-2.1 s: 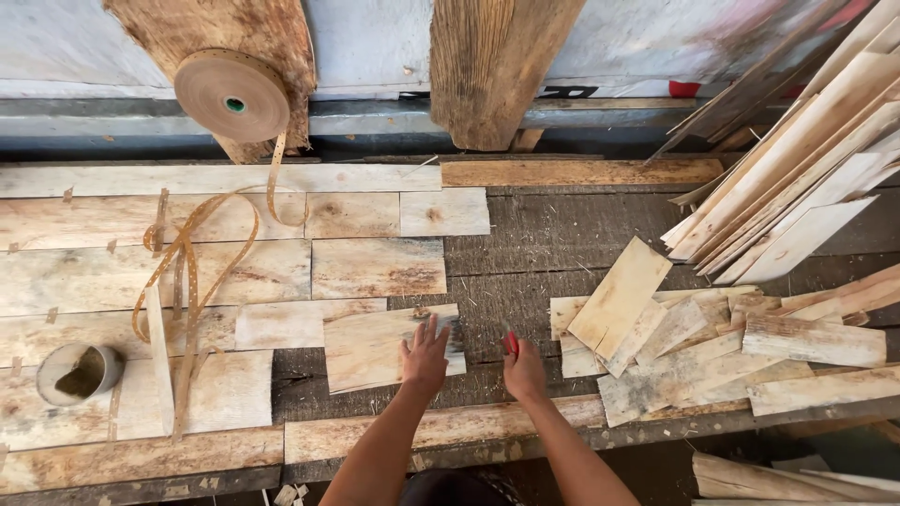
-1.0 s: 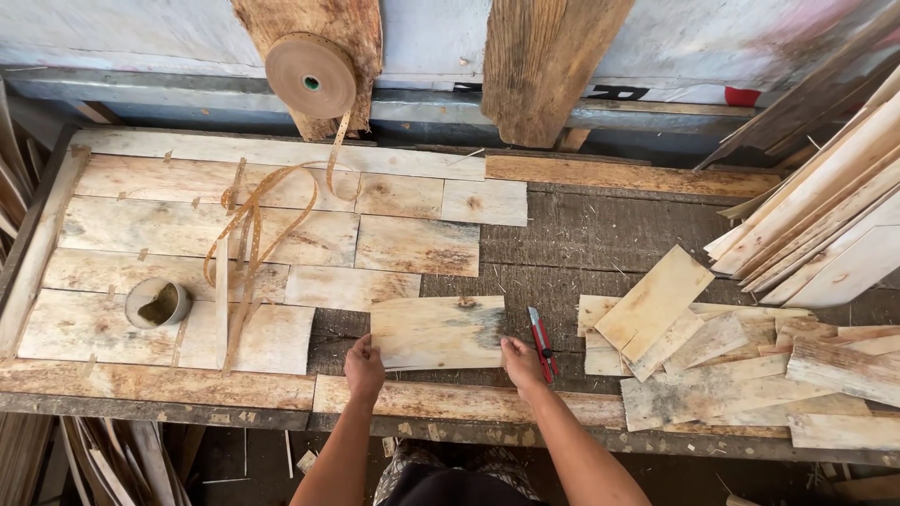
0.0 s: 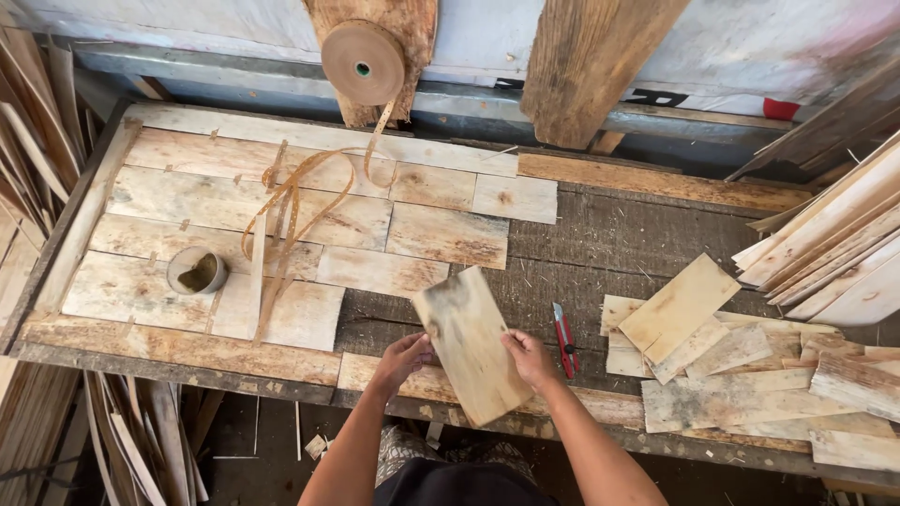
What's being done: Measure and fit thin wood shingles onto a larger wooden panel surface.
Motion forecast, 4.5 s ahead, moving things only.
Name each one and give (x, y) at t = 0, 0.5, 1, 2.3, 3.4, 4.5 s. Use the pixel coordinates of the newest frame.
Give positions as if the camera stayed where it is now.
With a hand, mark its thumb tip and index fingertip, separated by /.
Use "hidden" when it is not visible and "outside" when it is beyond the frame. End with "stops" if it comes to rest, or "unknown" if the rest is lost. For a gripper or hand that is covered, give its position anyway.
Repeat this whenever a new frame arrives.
wide wood shingle with a dark grey stain: (472, 344) (459, 309) (437, 326) (433, 319) (413, 292) (432, 308)
left hand: (427, 337)/(432, 338) (386, 317)/(397, 325) (376, 324)/(377, 317) (363, 334)/(362, 318) (396, 313)/(397, 311) (350, 327)/(351, 306)
right hand: (503, 335)/(500, 336) (470, 329)/(470, 325) (499, 333)/(505, 329) (494, 325)/(504, 317) (503, 294)/(511, 284) (496, 326)/(499, 321)

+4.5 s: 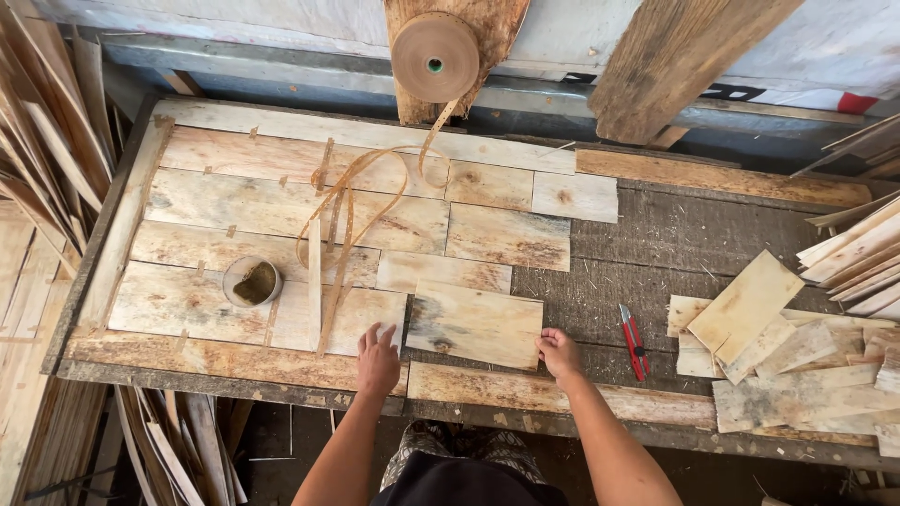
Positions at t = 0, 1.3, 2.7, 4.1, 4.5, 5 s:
left hand: (394, 347)/(393, 325) (405, 351)/(404, 336) (429, 363)/(413, 315) (411, 348)/(405, 313) stops
right hand: (537, 340)/(538, 335) (532, 340)/(538, 331) (527, 338)/(537, 328) (511, 366)/(538, 351) (512, 375)/(529, 364) (513, 373)/(527, 368)

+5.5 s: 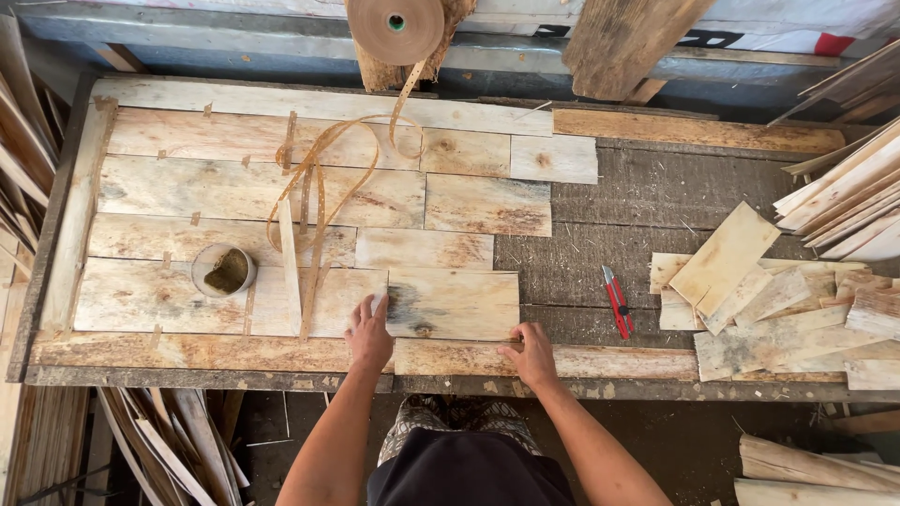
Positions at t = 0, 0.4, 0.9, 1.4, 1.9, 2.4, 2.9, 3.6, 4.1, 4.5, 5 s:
left hand: (384, 338)/(385, 296) (377, 336)/(386, 297) (378, 332)/(387, 302) (398, 338)/(386, 301) (395, 338)/(384, 299) (396, 337)/(384, 300) (436, 330)/(422, 297) (475, 346)/(451, 298) (476, 349)/(452, 300) stops
right hand: (496, 351)/(514, 334) (498, 351)/(514, 335) (499, 351)/(517, 327) (497, 351)/(515, 324) (497, 351)/(515, 321) (495, 354)/(513, 322) (496, 355)/(513, 323) (494, 355)/(511, 324) (497, 353)/(511, 326) (591, 313)/(613, 294) (608, 319)/(621, 299)

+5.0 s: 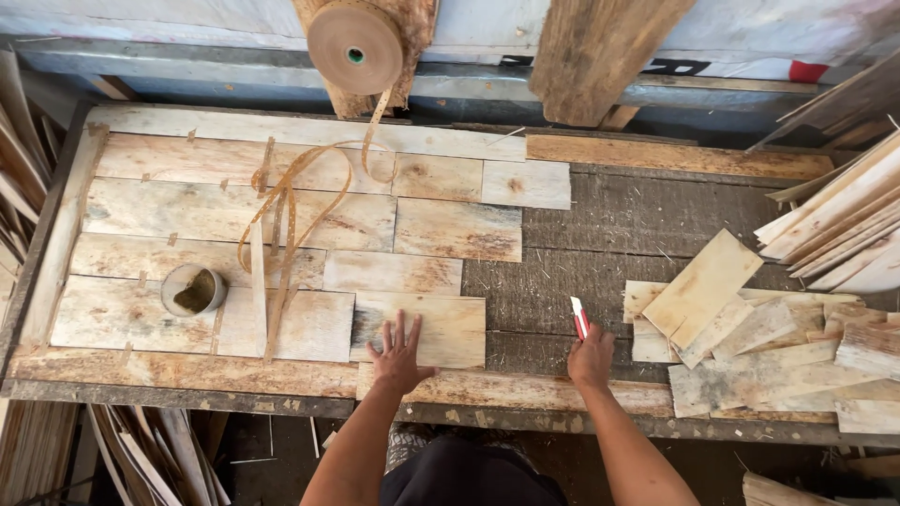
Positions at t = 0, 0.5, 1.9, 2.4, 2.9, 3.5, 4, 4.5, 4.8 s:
red utility knife: (581, 325) (495, 334) (483, 343) (435, 320) (374, 304) (371, 301) (372, 301) stops
right hand: (579, 341)/(593, 321) (488, 334)/(495, 336) (475, 351)/(491, 354) (437, 328)/(439, 324) (383, 312)/(380, 298) (386, 311)/(380, 296) (392, 310)/(382, 295) (394, 311)/(382, 293) (402, 311)/(389, 293)

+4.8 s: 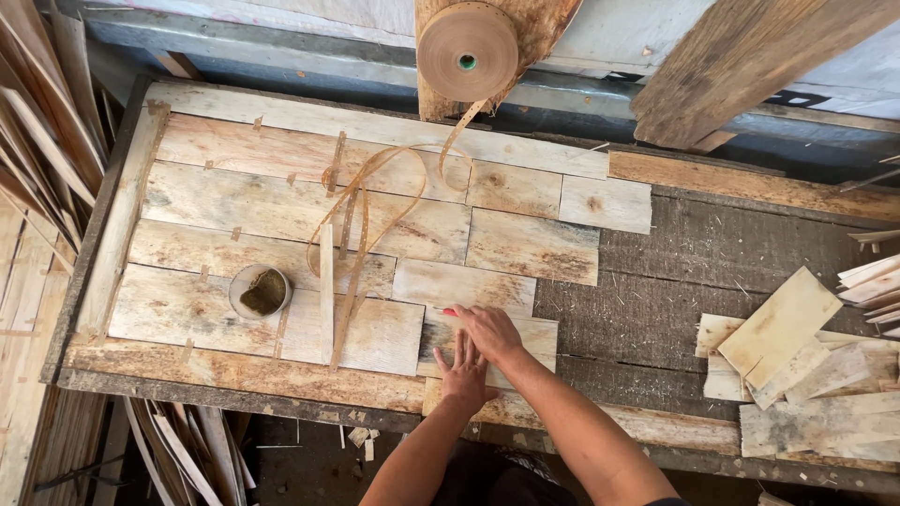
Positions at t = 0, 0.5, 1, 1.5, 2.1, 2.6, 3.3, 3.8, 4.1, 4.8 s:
red utility knife: (454, 312) (459, 314) (462, 313) (469, 313) (475, 312) (480, 313) (492, 314) (501, 314) (506, 315) (512, 314)
right hand: (473, 322)/(460, 302) (476, 326)/(463, 304) (477, 324)/(467, 304) (487, 324)/(474, 303) (492, 326)/(480, 302) (497, 321)/(483, 301) (511, 323)/(495, 303) (517, 325)/(503, 306) (523, 326)/(509, 307) (530, 325)/(516, 305)

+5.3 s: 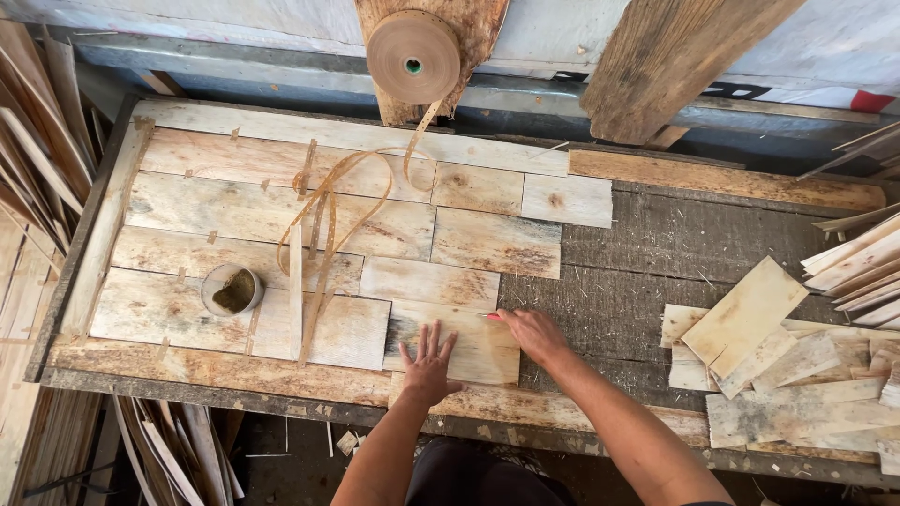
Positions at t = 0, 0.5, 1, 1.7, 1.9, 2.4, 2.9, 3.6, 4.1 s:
red utility knife: (498, 318) (502, 318) (498, 321) (513, 322) (522, 324) (548, 328) (516, 317) (424, 304) (435, 309)
right hand: (515, 325)/(501, 309) (519, 322)/(506, 307) (519, 325)/(502, 311) (530, 334)/(518, 315) (540, 334)/(526, 317) (563, 337)/(552, 321) (527, 322)/(517, 311) (437, 313)/(428, 296) (448, 318)/(439, 299)

